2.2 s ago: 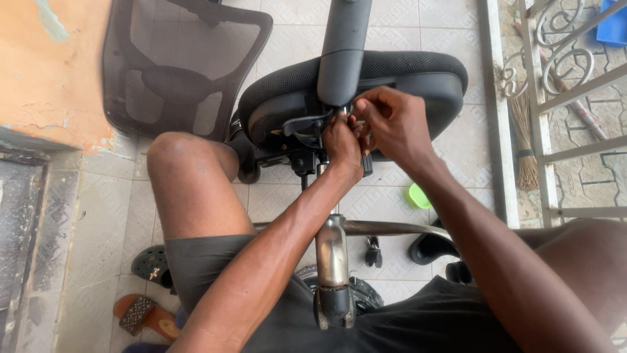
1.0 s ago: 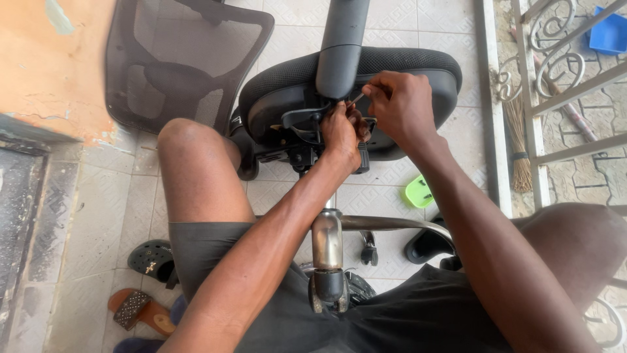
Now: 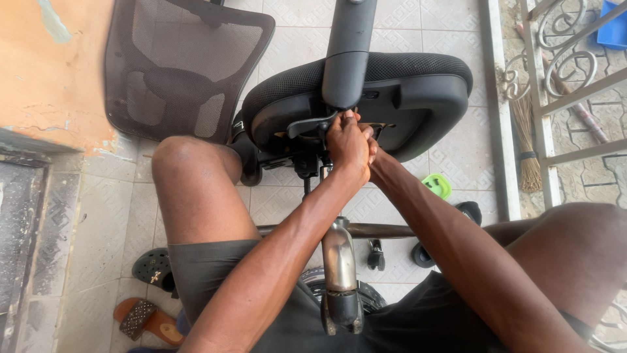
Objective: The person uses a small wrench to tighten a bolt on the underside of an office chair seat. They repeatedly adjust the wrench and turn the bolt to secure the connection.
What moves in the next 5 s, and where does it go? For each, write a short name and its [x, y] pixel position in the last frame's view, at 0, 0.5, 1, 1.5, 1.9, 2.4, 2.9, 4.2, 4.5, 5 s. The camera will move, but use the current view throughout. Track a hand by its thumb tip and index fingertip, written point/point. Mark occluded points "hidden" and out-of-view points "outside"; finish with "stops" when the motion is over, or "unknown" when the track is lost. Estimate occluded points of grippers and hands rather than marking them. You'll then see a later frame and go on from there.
small silver hex key: [356, 118] [347, 114] [363, 112] [363, 107] [358, 109] [368, 111] [364, 122] [360, 119] [358, 114] [362, 110]
right hand: [362, 132]/[367, 137] [366, 138]/[356, 142] [375, 102]/[373, 102] [372, 95]/[368, 96] [368, 96]/[366, 96] [384, 97]/[381, 102] [373, 127]/[364, 130] [370, 118]/[365, 115] [370, 103]/[365, 103] [382, 100]/[371, 97]

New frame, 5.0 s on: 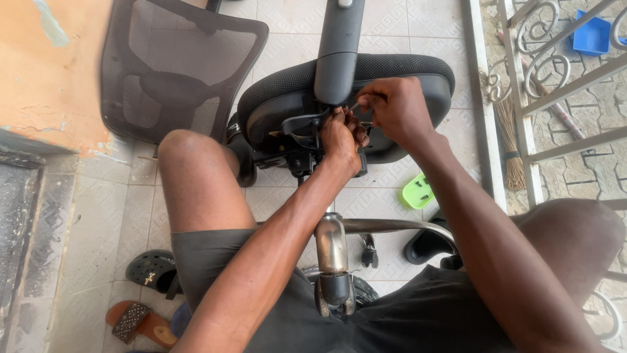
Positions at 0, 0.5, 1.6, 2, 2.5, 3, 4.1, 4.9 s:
small silver hex key: [353, 107] [352, 107] [355, 121] [353, 119] [351, 115] [348, 112] [350, 106] [359, 113]
right hand: [371, 96]/[361, 94] [366, 96]/[357, 92] [361, 133]/[353, 132] [337, 129]/[334, 137] [354, 143]/[349, 145] [357, 110]/[357, 110] [367, 95]/[358, 92] [381, 117]/[375, 106]

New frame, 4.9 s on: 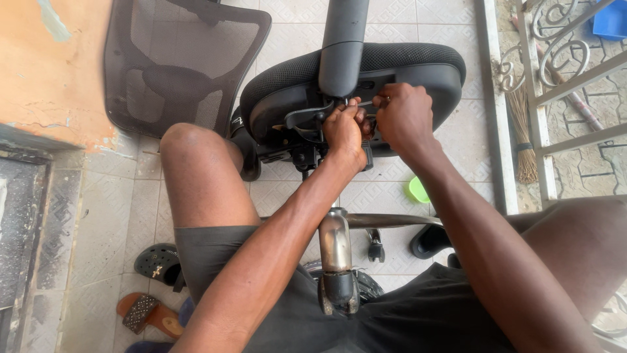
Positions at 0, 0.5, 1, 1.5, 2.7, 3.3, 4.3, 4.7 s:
small silver hex key: [363, 104] [362, 107] [362, 108] [360, 108] [348, 105] [363, 114] [358, 95] [355, 96]
left hand: [355, 100]/[362, 102] [355, 100]/[364, 104] [354, 99]/[364, 104] [352, 99]/[364, 103] [350, 107]/[353, 109] [348, 105]/[366, 114] [343, 99]/[357, 110] [345, 97]/[355, 109]
right hand: [386, 108]/[380, 97] [380, 115]/[376, 107] [378, 109]/[375, 105] [379, 113]/[375, 105] [341, 121]/[332, 132] [378, 114]/[378, 121] [367, 87]/[365, 82] [363, 87]/[365, 82]

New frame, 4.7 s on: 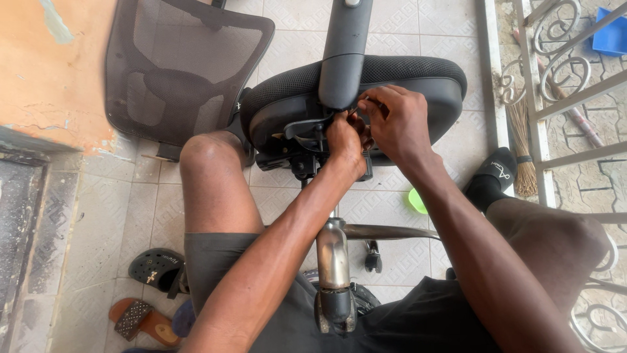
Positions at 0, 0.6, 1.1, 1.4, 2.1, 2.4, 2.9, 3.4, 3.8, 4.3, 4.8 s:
small silver hex key: [354, 110] [358, 110] [366, 115] [355, 121] [353, 113] [352, 115] [363, 122] [354, 111] [357, 107] [366, 109] [369, 119]
left hand: [344, 110]/[354, 122] [351, 110]/[364, 117] [365, 112]/[361, 118] [364, 120]/[362, 122] [354, 118]/[355, 120] [353, 121]/[357, 124] [343, 114]/[361, 126] [342, 111]/[357, 122] [345, 111]/[355, 119] [355, 107]/[357, 121] [362, 114]/[363, 120]
right hand: [362, 101]/[364, 97] [369, 99]/[369, 96] [383, 112]/[378, 112] [377, 132]/[369, 127] [339, 138]/[345, 143] [343, 133]/[348, 149] [379, 120]/[380, 125] [366, 103]/[363, 98] [366, 99]/[367, 96] [380, 95]/[381, 103] [385, 115]/[381, 118]

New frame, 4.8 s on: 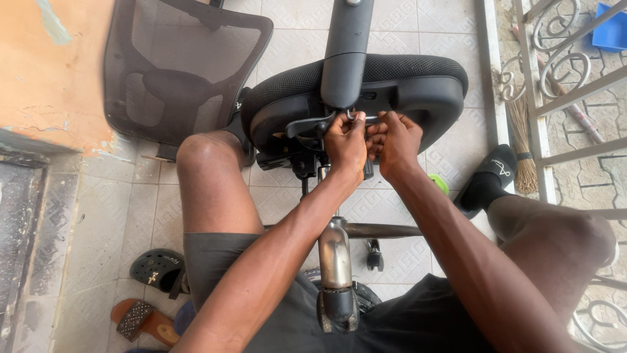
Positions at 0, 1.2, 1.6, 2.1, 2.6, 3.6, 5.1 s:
small silver hex key: [368, 118] [354, 118] [361, 126] [357, 119] [357, 113] [356, 111] [363, 113]
left hand: [362, 113]/[363, 119] [359, 125]/[358, 129] [346, 112]/[365, 126] [341, 110]/[363, 132] [344, 112]/[358, 128] [347, 112]/[358, 124] [348, 118]/[362, 126]
right hand: [385, 114]/[381, 117] [354, 135]/[344, 138] [373, 120]/[368, 127] [370, 115]/[364, 111] [370, 102]/[366, 101] [364, 101]/[366, 99] [374, 100]/[372, 102]

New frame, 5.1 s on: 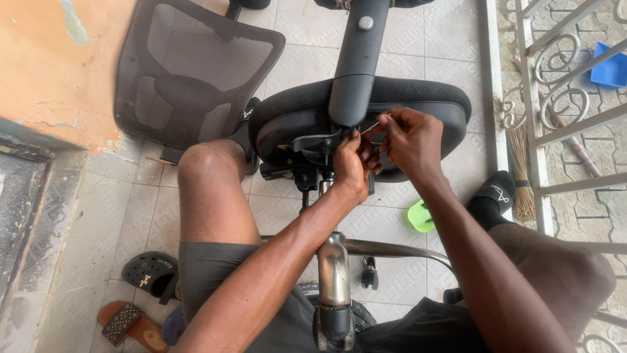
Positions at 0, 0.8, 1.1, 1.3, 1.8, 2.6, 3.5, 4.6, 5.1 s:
small silver hex key: [369, 128] [370, 128] [370, 130] [370, 132] [372, 129] [368, 139] [356, 130] [370, 136] [361, 129]
left hand: [354, 132]/[368, 141] [352, 129]/[363, 140] [351, 128]/[367, 137] [352, 128]/[367, 137] [355, 124]/[369, 134] [370, 136]/[367, 137] [359, 135]/[358, 128] [355, 129]/[369, 145] [350, 124]/[364, 139]
right hand: [381, 117]/[379, 119] [383, 117]/[378, 122] [385, 119]/[379, 126] [385, 120]/[380, 129] [386, 117]/[384, 125] [383, 141]/[378, 140] [351, 152]/[355, 148] [388, 138]/[383, 133] [374, 125]/[368, 118]

